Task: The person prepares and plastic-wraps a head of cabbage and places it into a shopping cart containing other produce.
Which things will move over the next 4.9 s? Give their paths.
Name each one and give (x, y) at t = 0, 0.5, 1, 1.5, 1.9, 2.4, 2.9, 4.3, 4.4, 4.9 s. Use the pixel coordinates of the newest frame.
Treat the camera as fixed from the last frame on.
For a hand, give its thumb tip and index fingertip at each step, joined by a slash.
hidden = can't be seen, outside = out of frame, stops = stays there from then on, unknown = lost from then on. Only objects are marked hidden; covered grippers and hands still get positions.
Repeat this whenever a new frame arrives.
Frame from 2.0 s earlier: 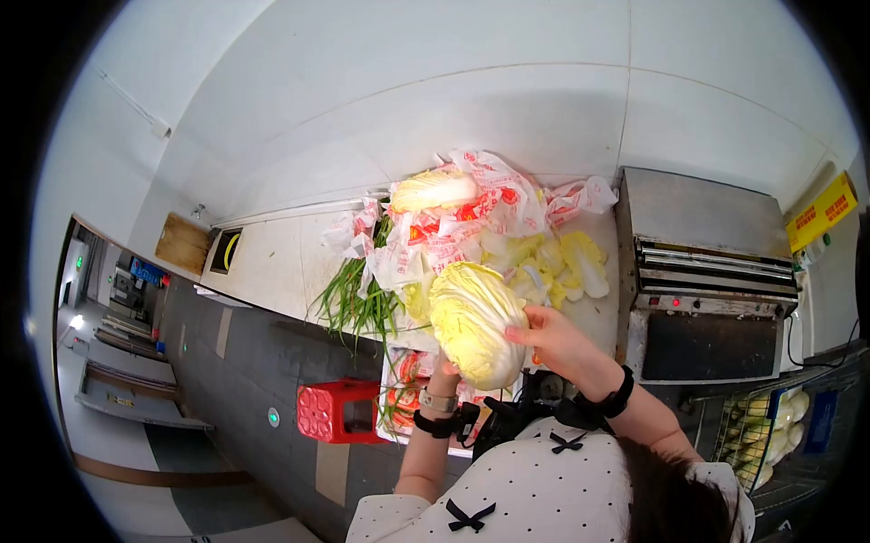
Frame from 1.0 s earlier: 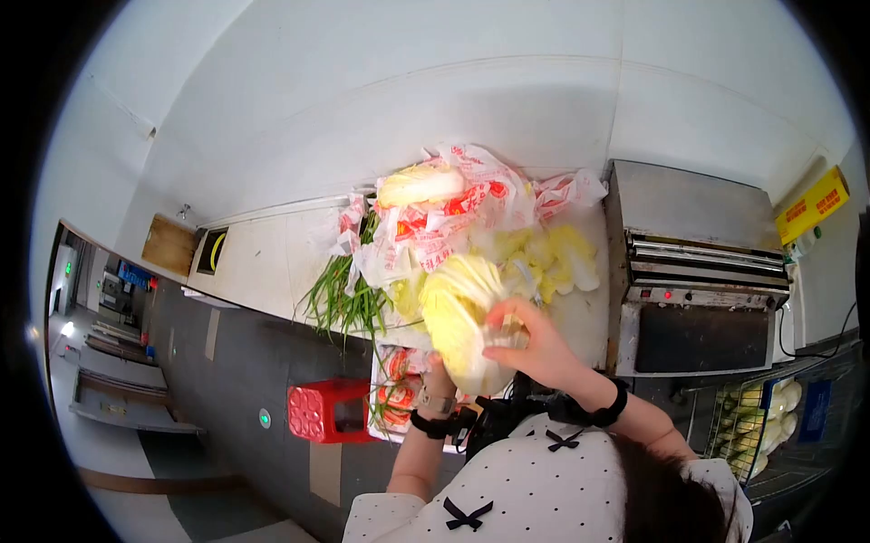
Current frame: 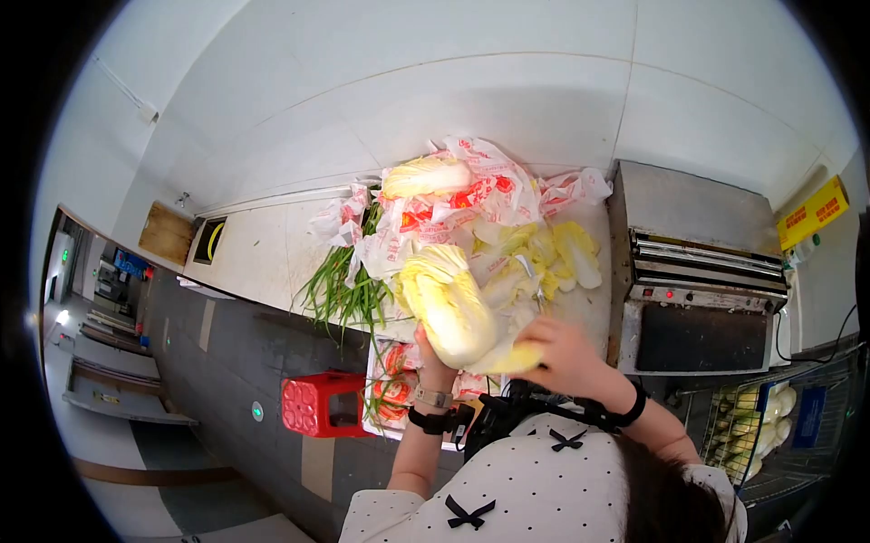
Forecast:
large napa cabbage head: (446, 304) (381, 289) (369, 316) (434, 351) (427, 366) (415, 312) (483, 270) (487, 294) (493, 287) (522, 251)
pale cabbage leaf: (508, 356) (529, 377) (438, 191) (385, 173) stops
small yellow cabbage leaf piece: hidden hidden hidden (406, 288) (436, 159) (464, 183) stops
yellow-edged cabbage leaf: hidden hidden hidden hidden hidden hidden hidden (447, 319) (434, 336) (482, 379)
left hand: (421, 318)/(442, 298) (354, 317)/(370, 282) (334, 338)/(354, 306) (381, 360)/(421, 329) (398, 355)/(443, 339) (374, 313)/(416, 285) (409, 321)/(402, 280) (390, 283)/(370, 281) (367, 311)/(336, 285) (476, 410)/(460, 385)
right hand: (518, 372)/(518, 357) (535, 385)/(536, 380) (464, 197)/(467, 193) (431, 303)/(395, 287) (431, 179)/(450, 138) (469, 282)/(472, 250) (516, 300)/(504, 269) (542, 319)/(499, 293) (543, 310)/(503, 289) (566, 278)/(527, 261)

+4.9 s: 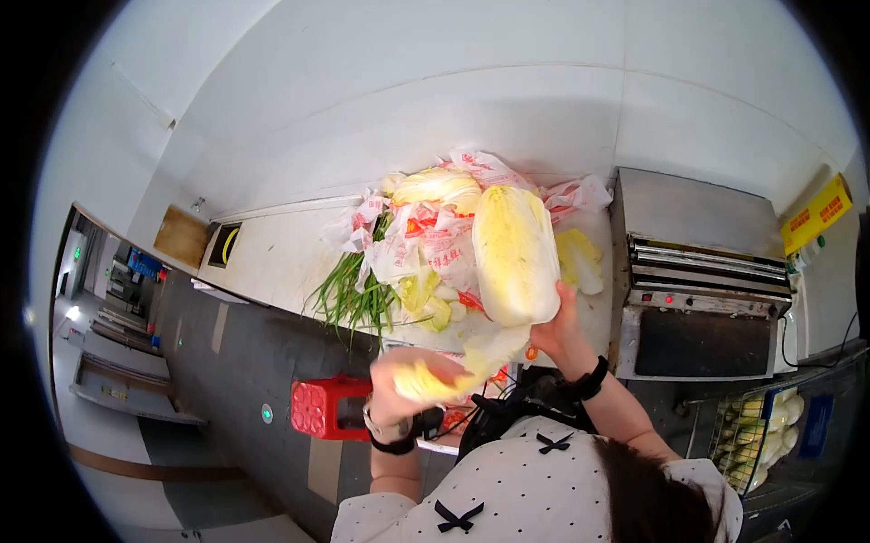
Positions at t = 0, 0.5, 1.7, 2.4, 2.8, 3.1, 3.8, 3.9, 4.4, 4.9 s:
large napa cabbage head: (515, 255) (543, 235) (541, 266) (525, 291) (510, 290) (522, 272) (527, 270) (522, 273) (517, 271) (515, 270)
yellow-edged cabbage leaf: (462, 367) (489, 369) (421, 182) stops
long yellow-white cabbage leaf: hidden hidden hidden hidden hidden hidden (488, 256) (479, 259) (467, 298) (483, 301)
left hand: (462, 400)/(447, 376) (474, 413)/(463, 406) (489, 245)/(484, 181) (471, 269)/(460, 233) (440, 249)/(439, 242) (401, 245)/(401, 240) (485, 264)/(469, 240) (486, 271)/(467, 241) (464, 304)/(461, 288) (489, 319)/(475, 288)
right hand: (557, 281)/(521, 265) (586, 268)/(546, 244) (597, 289)/(540, 257) (588, 314)/(530, 279) (579, 312)/(521, 281) (584, 293)/(531, 267) (585, 289)/(533, 262) (580, 290)/(528, 266) (572, 281)/(524, 267) (568, 280)/(521, 266)

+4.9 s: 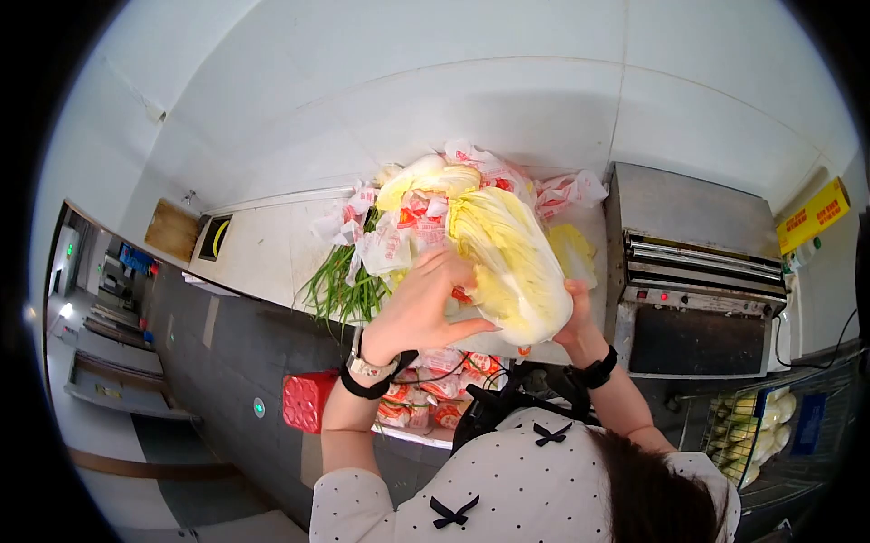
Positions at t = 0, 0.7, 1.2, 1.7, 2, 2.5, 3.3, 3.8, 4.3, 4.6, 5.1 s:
large napa cabbage head: (510, 266) (496, 268) (546, 227) (568, 221) (575, 225) (509, 239) (430, 223) (422, 236) (426, 235) (423, 235) (413, 237)
long yellow-white cabbage leaf: (478, 301) (466, 325) (460, 324) (427, 309) (380, 170) (397, 156) stops
left hand: (485, 319)/(470, 287) (450, 322)/(471, 309) (477, 358)/(486, 342) (423, 316)/(418, 297) (390, 190)/(374, 175) (475, 271)/(495, 241) (428, 254)/(435, 232) (438, 268)/(415, 241) (449, 266)/(405, 249) (446, 271)/(407, 246) (432, 274)/(411, 251)
right hand: (565, 277)/(516, 262) (554, 279)/(502, 262) (593, 249)/(548, 226) (611, 250)/(553, 224) (630, 256)/(563, 225) (549, 293)/(539, 237) (446, 274)/(467, 197) (463, 267)/(455, 226) (433, 262)/(430, 236) (457, 238)/(458, 223) (436, 271)/(444, 223)

